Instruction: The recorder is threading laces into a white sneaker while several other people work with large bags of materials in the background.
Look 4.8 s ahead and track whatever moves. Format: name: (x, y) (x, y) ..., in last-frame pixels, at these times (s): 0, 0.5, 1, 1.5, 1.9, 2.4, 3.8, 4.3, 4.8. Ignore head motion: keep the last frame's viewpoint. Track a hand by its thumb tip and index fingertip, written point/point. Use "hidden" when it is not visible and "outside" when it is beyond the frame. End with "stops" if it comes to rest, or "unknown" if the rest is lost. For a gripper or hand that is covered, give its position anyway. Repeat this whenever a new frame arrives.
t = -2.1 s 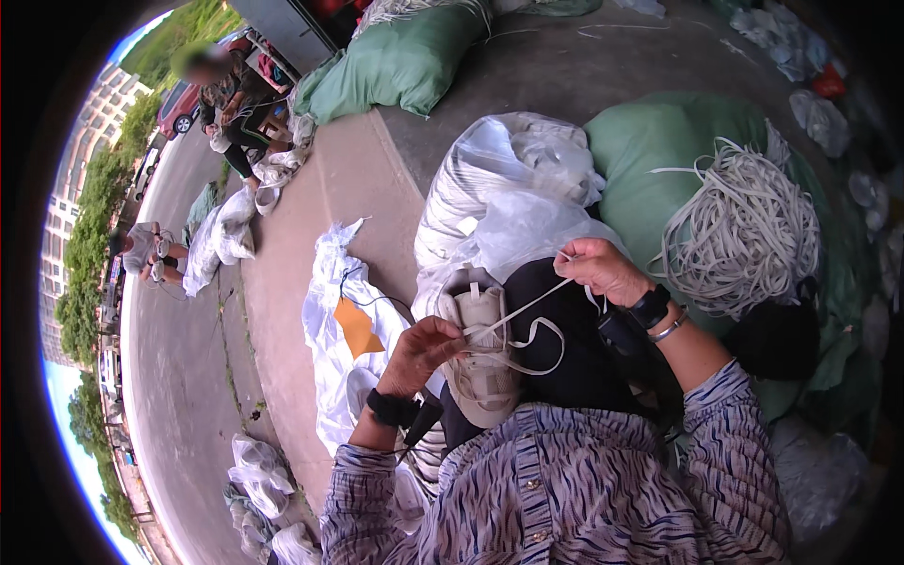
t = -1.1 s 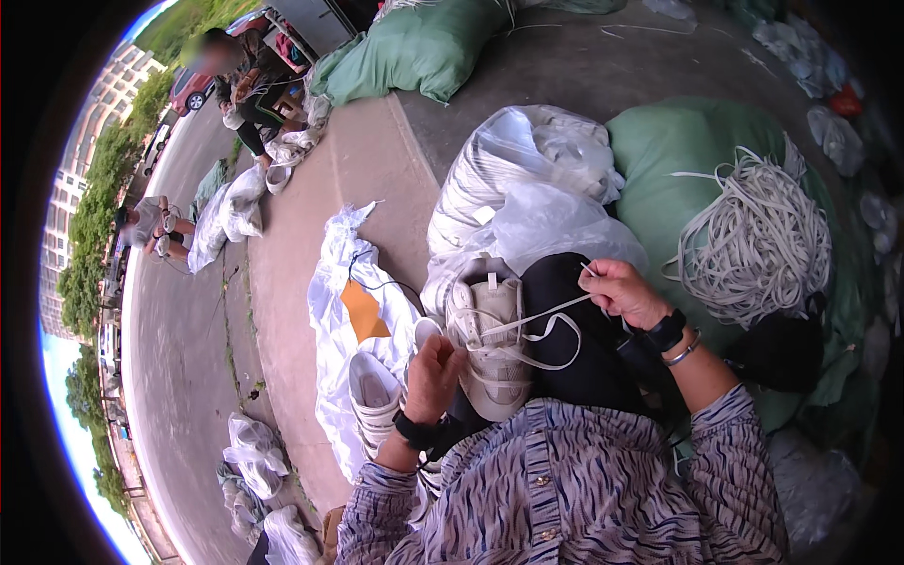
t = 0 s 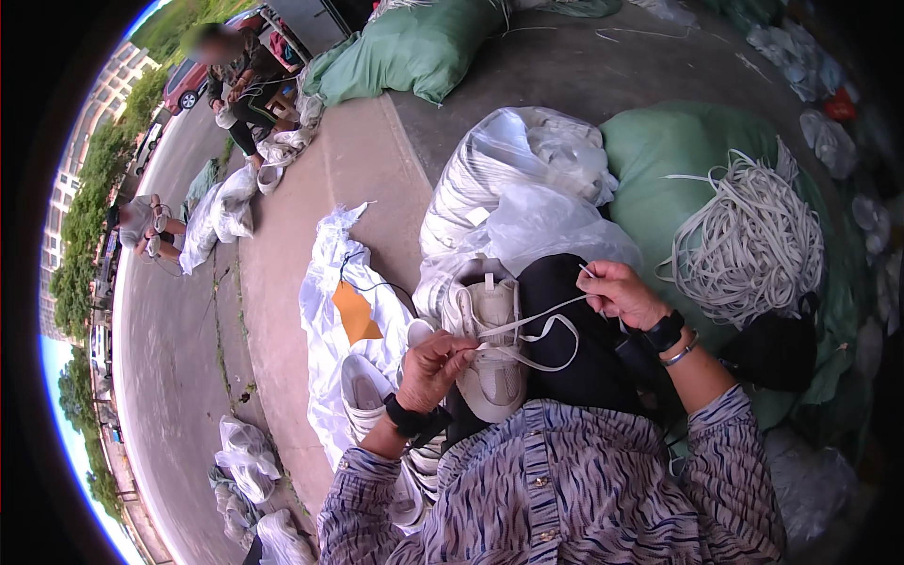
white shoelace: (508, 331) (506, 329) (490, 335) (489, 333) (488, 337) stops
left hand: (465, 351)/(470, 345) (436, 322)/(445, 321) (292, 297)/(294, 279) (192, 324)/(192, 307) (219, 372)/(212, 341) (441, 335)/(446, 326) (455, 341)/(456, 347) (454, 349)/(466, 324) (467, 321)/(470, 313)
right hand: (581, 281)/(583, 284) (627, 246)/(621, 250) (547, 364)/(548, 373) (536, 319)/(535, 315) (617, 290)/(611, 297) (527, 304)/(516, 295) (521, 326)/(520, 327) (504, 327)/(496, 323) (505, 321)/(501, 318)

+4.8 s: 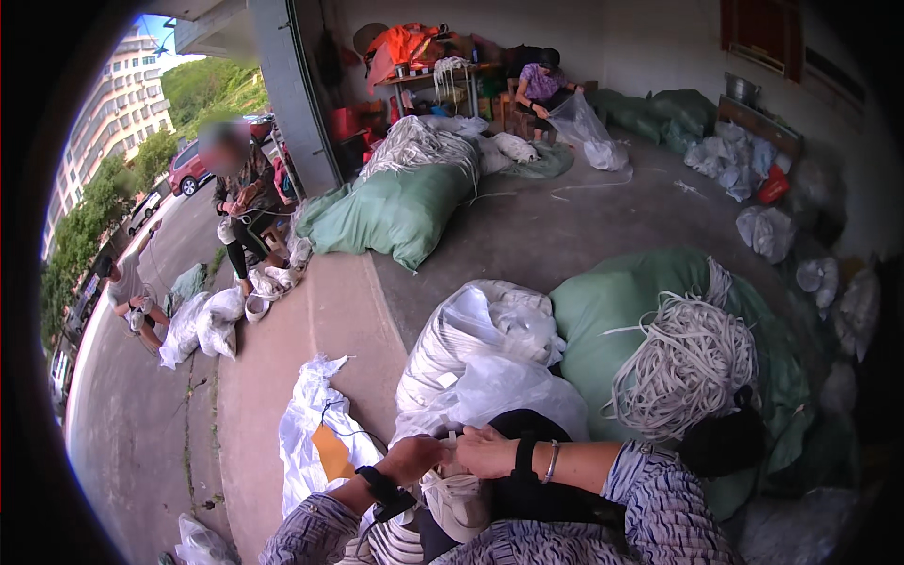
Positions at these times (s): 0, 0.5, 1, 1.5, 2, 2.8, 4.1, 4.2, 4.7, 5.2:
white shoelace: (460, 482) (473, 482) (477, 478) (480, 479) (480, 479) (484, 478) (473, 483) stops
left hand: (441, 466)/(443, 460) (456, 460)/(456, 457) (439, 470)/(443, 467) (452, 473)/(454, 470) (452, 470)/(452, 461) (472, 472)/(474, 465) (447, 471)/(445, 469) (450, 471)/(448, 472) (462, 473)/(458, 467) (446, 471)/(459, 485)
right hand: (473, 466)/(469, 464) (464, 454)/(468, 452) (501, 430)/(493, 433) (501, 430)/(492, 434) (502, 429)/(493, 433) (489, 438)/(486, 440) (476, 465)/(479, 463) (479, 463)/(480, 459) (474, 452)/(481, 446) (487, 472)/(492, 472)

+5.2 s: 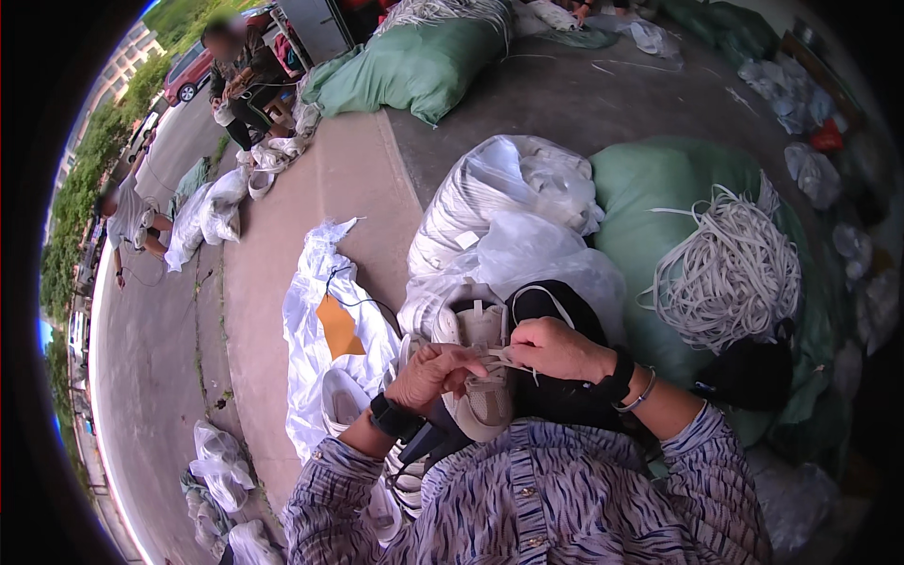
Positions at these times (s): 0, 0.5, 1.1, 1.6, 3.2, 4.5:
white shoelace: (497, 360) (481, 353) (493, 348) (488, 368) (478, 354) (482, 358)
left hand: (464, 348)/(478, 367) (206, 377)/(211, 364) (479, 363)/(482, 352) (466, 360)/(469, 351) (426, 329)/(426, 321) (448, 342)/(455, 342)
right hand: (511, 353)/(516, 353) (759, 275)/(756, 283) (532, 341)/(530, 333) (508, 370)/(504, 361) (508, 356)/(506, 352) (514, 366)/(510, 365)

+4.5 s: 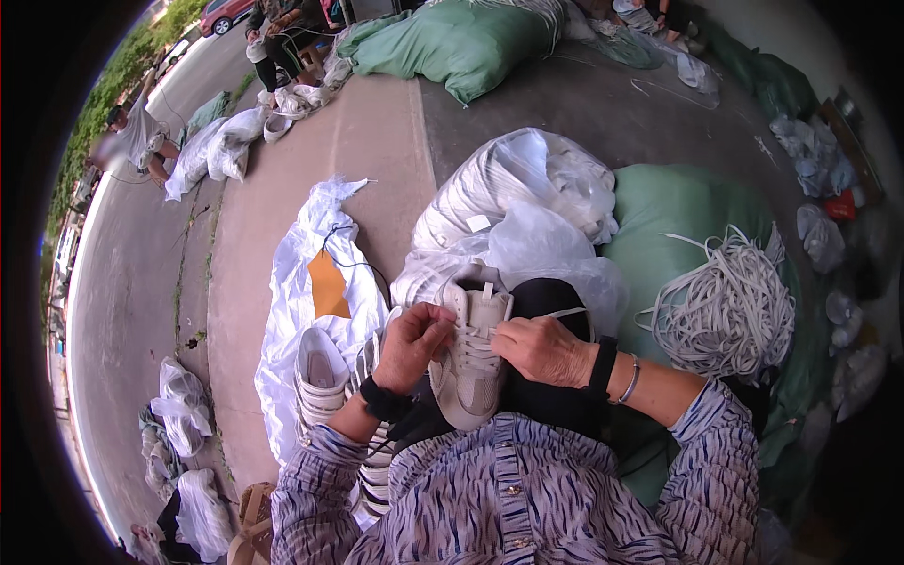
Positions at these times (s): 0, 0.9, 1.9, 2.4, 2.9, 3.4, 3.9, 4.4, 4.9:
left hand: (446, 318)/(452, 320) (469, 335)/(476, 309) (452, 341)/(447, 331) (420, 307)/(423, 280) (447, 329)/(441, 317) (444, 347)/(439, 338) (441, 345)/(436, 338) (442, 342)/(433, 347) (430, 327)/(437, 335)
right hand: (509, 357)/(505, 354) (516, 342)/(519, 324) (534, 313)/(530, 305) (513, 333)/(519, 330) (519, 335)/(516, 333) (520, 357)/(518, 355) (524, 363)/(507, 350) (517, 357)/(508, 349) (512, 336)/(519, 337)

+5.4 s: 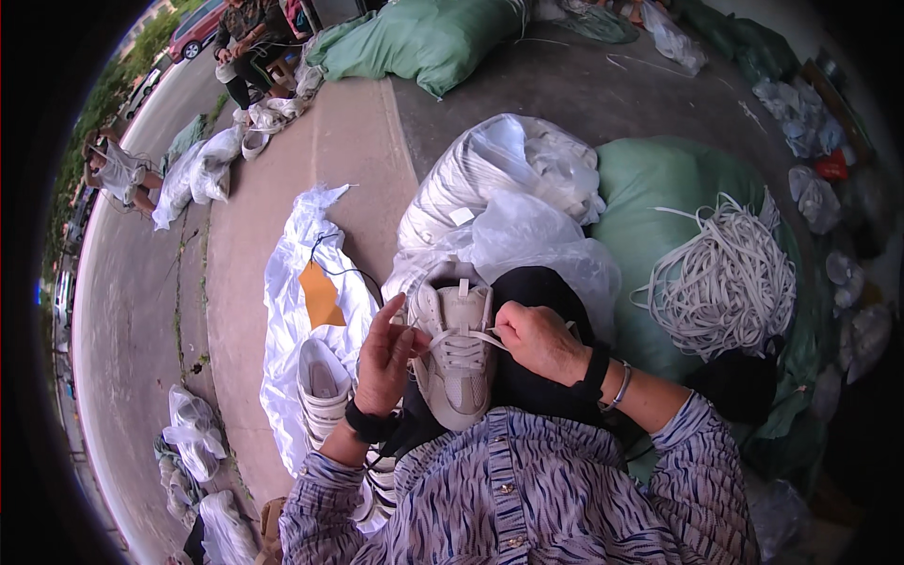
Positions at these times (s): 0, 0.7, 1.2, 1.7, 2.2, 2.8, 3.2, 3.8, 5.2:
white shoelace: (463, 339) (466, 340) (464, 339) (470, 339) (462, 337) (483, 314) (534, 268) (477, 290) (467, 317)
left hand: (409, 328)/(414, 311) (434, 336)/(433, 342) (436, 324)/(434, 306) (450, 329)/(447, 314) (442, 287)/(447, 293) (444, 331)/(447, 285) (433, 323)/(445, 291) (425, 238)/(439, 254) (298, 215)/(316, 214)
right hand: (500, 324)/(507, 325) (498, 321)/(503, 323) (500, 320)/(498, 319) (494, 318)/(493, 316) (470, 301)/(469, 304) (586, 138)/(581, 168) unknown

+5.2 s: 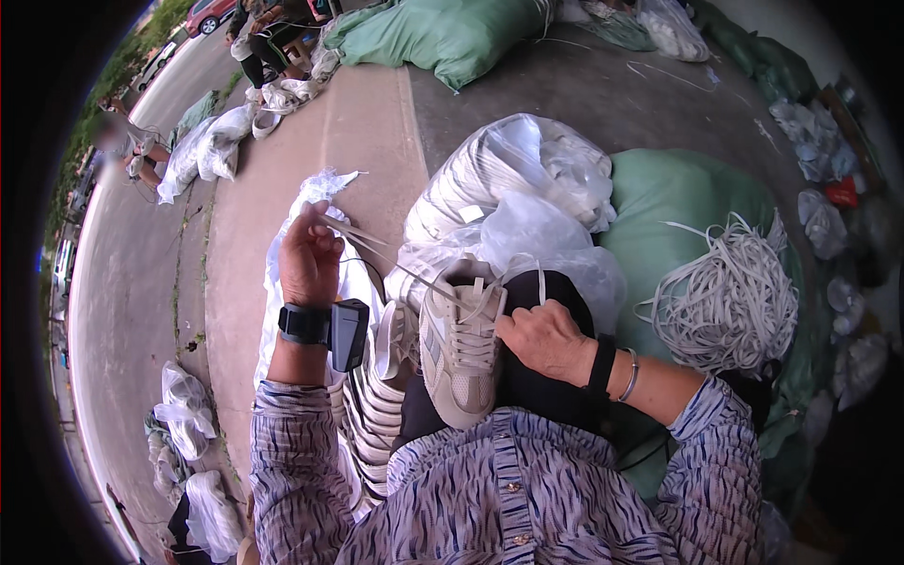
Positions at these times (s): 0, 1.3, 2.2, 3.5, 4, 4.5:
white shoelace: (472, 319) (487, 316) (488, 330) (497, 323) (496, 323) (497, 316)
left hand: (306, 204)/(324, 204) (475, 340)/(475, 336) (474, 329)/(471, 326) (476, 343)/(477, 333) (474, 349)/(485, 340) (472, 339)/(474, 334)
right hand: (512, 334)/(518, 333) (529, 316)/(523, 308) (519, 370)/(504, 358) (514, 365)/(500, 348) stops

